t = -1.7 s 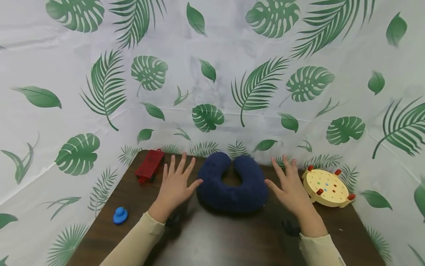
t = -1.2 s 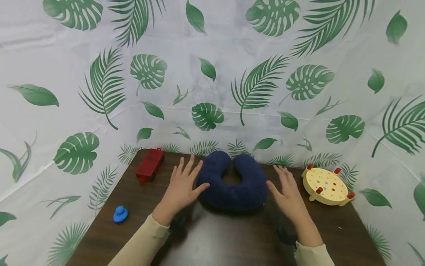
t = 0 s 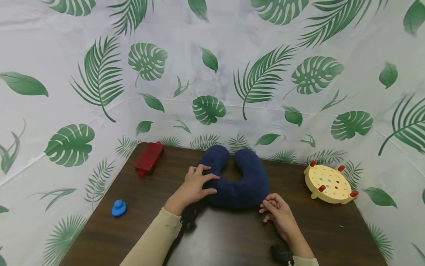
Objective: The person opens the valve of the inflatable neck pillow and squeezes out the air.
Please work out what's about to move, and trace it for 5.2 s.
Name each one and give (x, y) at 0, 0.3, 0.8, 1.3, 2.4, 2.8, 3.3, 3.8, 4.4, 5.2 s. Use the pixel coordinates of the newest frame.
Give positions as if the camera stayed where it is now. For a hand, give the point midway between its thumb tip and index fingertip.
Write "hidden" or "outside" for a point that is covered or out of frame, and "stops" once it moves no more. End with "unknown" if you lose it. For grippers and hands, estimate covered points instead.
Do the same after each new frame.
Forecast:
navy blue inflatable neck pillow: (234, 189) (235, 189) (236, 187) (236, 187) (234, 185) (235, 184) stops
left hand: (220, 184) (220, 184) (222, 181) (222, 180) (221, 177) (220, 176) (220, 176) (220, 178) (222, 179) (228, 191)
right hand: (266, 200) (266, 199) (269, 197) (266, 200) (236, 203) (221, 201) (208, 198) (202, 196) (227, 184) (241, 195)

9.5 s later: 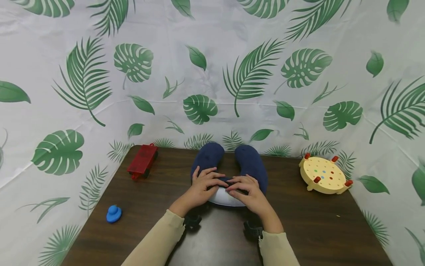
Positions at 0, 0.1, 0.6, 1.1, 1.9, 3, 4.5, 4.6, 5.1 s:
left hand: (225, 186) (226, 187) (227, 188) (226, 186) (224, 188) (220, 177) unknown
right hand: (231, 192) (230, 194) (229, 194) (228, 194) (226, 201) (229, 196) stops

